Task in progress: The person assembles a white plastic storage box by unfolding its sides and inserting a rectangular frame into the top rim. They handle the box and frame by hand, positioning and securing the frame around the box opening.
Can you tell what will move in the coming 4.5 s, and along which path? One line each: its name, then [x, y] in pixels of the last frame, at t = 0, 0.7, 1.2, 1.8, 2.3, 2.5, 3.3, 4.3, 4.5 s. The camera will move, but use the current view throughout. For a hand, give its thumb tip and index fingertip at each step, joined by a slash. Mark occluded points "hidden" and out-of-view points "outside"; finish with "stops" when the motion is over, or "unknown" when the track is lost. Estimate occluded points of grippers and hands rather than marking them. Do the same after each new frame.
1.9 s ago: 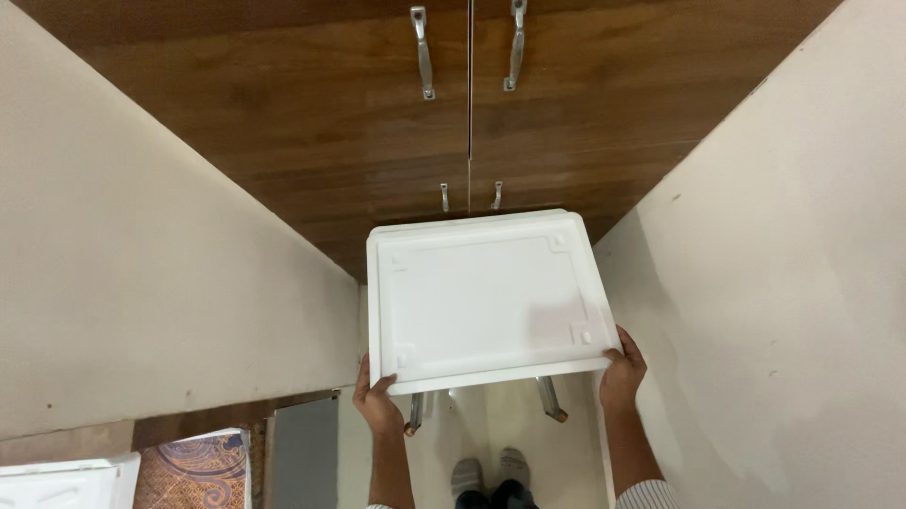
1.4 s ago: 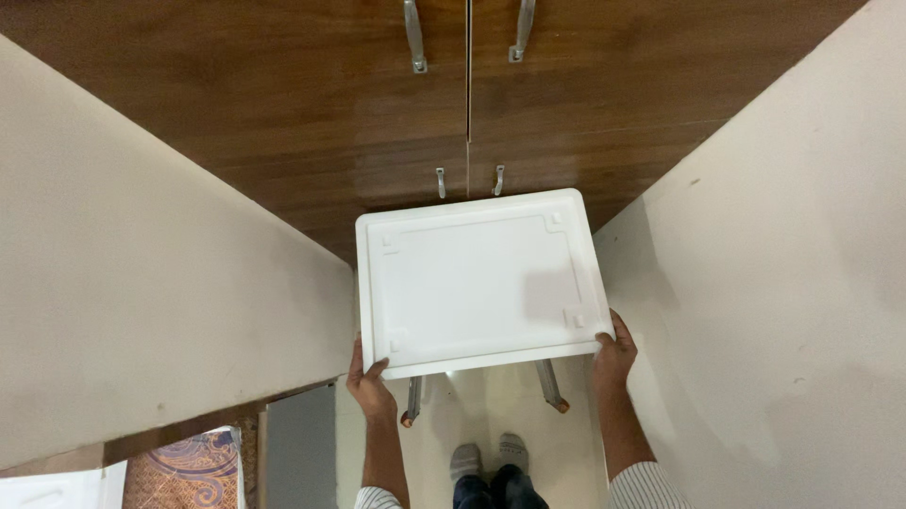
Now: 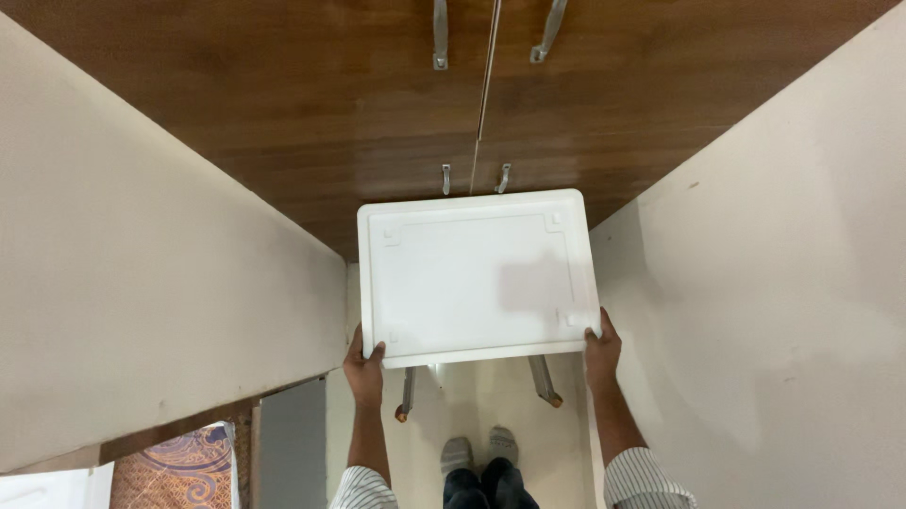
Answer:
left hand: [381, 347]/[365, 322] [370, 310]/[362, 274] [365, 287]/[361, 251] [364, 278]/[361, 238] [379, 278]/[367, 249] [366, 286]/[356, 258] [291, 369]/[287, 320] outside outside
right hand: [588, 331]/[599, 309] [601, 291]/[597, 255] [578, 258]/[581, 214] [583, 250]/[581, 204] [578, 246]/[594, 212] [586, 250]/[599, 220] [591, 259]/[555, 220] [284, 492]/[287, 399] outside/[248, 456]

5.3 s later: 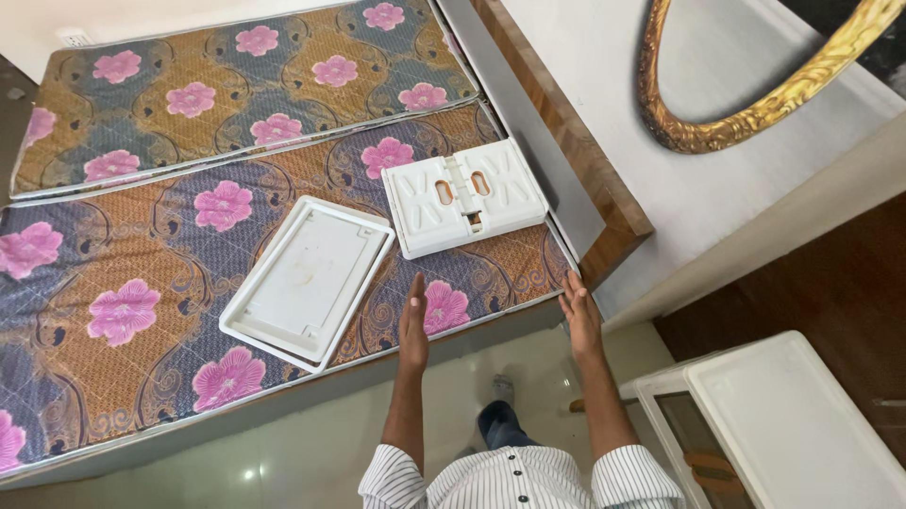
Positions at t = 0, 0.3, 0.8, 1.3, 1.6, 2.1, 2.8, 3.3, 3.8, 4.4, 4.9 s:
white foldable storage box with orange handles: [464, 195] [464, 195] [464, 195] [464, 195] [464, 195] [464, 195] [443, 165] [450, 161] [457, 163] stops
left hand: [414, 298]/[417, 275] [418, 253]/[419, 236] [438, 205]/[436, 195] [437, 208]/[436, 206] [426, 206]/[427, 209] [415, 215]/[421, 221] [413, 212]/[413, 220] [420, 198]/[415, 199] [417, 191]/[415, 195] [407, 183]/[394, 195] [399, 175]/[391, 185]
right hand: [585, 290]/[574, 272] [574, 242]/[564, 232] [564, 184]/[552, 184] [534, 182]/[525, 185] [505, 184]/[499, 188] [501, 190]/[495, 204] [498, 182]/[487, 197] [497, 176]/[494, 184] [504, 169]/[504, 179] [516, 157]/[542, 150] [534, 153]/[539, 166]

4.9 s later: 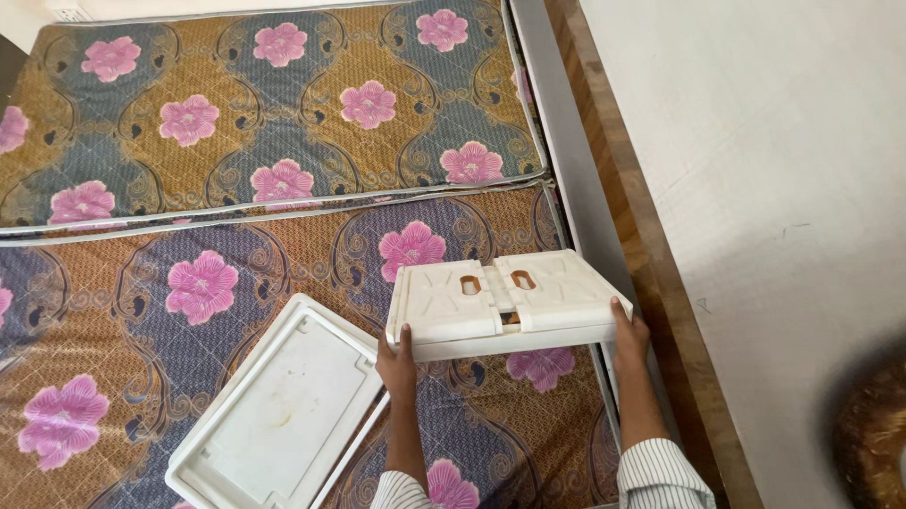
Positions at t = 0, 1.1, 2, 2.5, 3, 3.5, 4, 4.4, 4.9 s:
white foldable storage box with orange handles: [503, 300] [497, 286] [488, 277] [513, 295] [555, 342] [616, 408] [648, 468] outside outside
left hand: [406, 324]/[396, 324] [398, 332]/[385, 332] [360, 396]/[339, 365] [334, 417]/[326, 379] [353, 448]/[351, 403] [434, 490]/[436, 443] outside/[485, 504] outside outside
right hand: [614, 301]/[617, 310] [628, 298]/[627, 294] [648, 361]/[642, 343] [670, 456]/[674, 427] outside outside outside outside outside

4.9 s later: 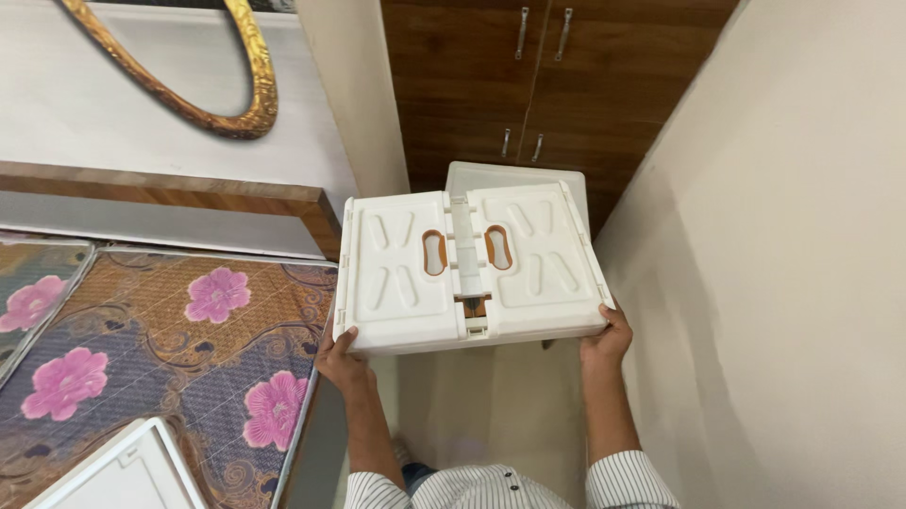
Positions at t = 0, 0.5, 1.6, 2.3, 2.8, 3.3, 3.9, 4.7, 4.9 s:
white foldable storage box with orange handles: [469, 264] [533, 266] [519, 212] [524, 191] [519, 197] stops
left hand: [356, 333]/[337, 309] [422, 316]/[407, 291] [431, 237]/[421, 222] [449, 220]/[440, 210] [440, 219]/[440, 216] [442, 221]/[441, 225] stops
right hand: [604, 310]/[601, 288] [660, 324]/[658, 306] [618, 263]/[620, 255] [611, 229]/[610, 222] [597, 233]/[598, 230] [599, 235]/[595, 233] [599, 229]/[592, 228] [605, 233]/[595, 243] [603, 234]/[594, 244]

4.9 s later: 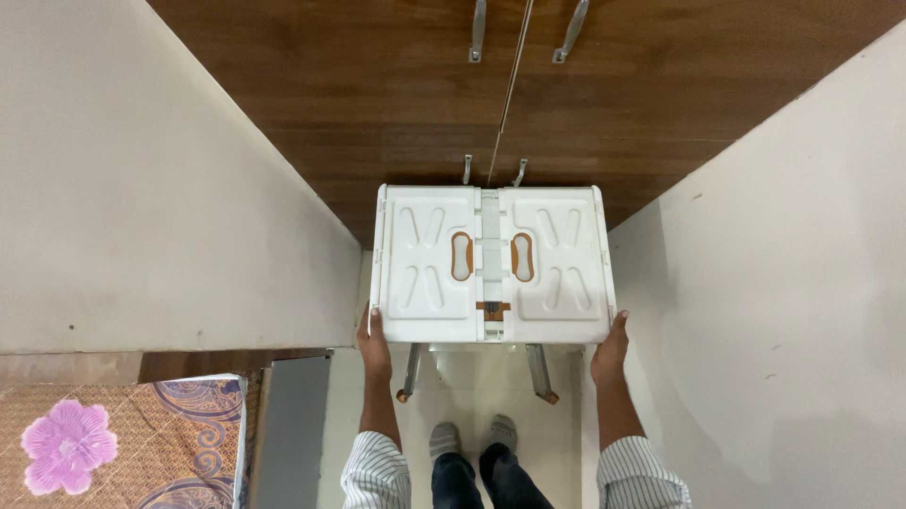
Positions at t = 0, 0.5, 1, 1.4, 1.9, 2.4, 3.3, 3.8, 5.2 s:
left hand: [375, 309]/[374, 302] [377, 303]/[379, 295] [382, 316]/[375, 306] [380, 315]/[371, 301] [379, 325]/[365, 310] [382, 365]/[375, 334] [396, 377]/[395, 343] [381, 383]/[382, 349] [280, 378]/[299, 337]
right hand: [625, 313]/[608, 312] [615, 310]/[602, 300] [619, 308]/[602, 300] [615, 310]/[603, 303] [612, 319]/[623, 303] [581, 344]/[588, 322] [511, 336]/[493, 313] [507, 334]/[490, 314] [429, 345]/[411, 313]

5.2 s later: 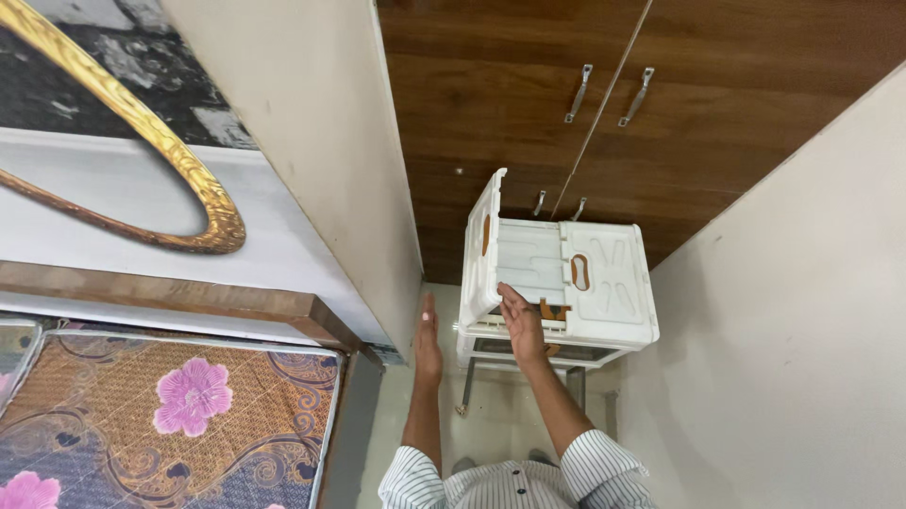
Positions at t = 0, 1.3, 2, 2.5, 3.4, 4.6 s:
left hand: [424, 314]/[427, 295] [432, 326]/[438, 303] [518, 323]/[523, 304] [563, 315]/[567, 305] [574, 305]/[578, 305] [574, 299]/[584, 294]
right hand: [522, 304]/[505, 286] [548, 318]/[533, 297] [636, 334]/[618, 313] [675, 338]/[658, 319] [658, 350]/[646, 334] [683, 350]/[671, 331]

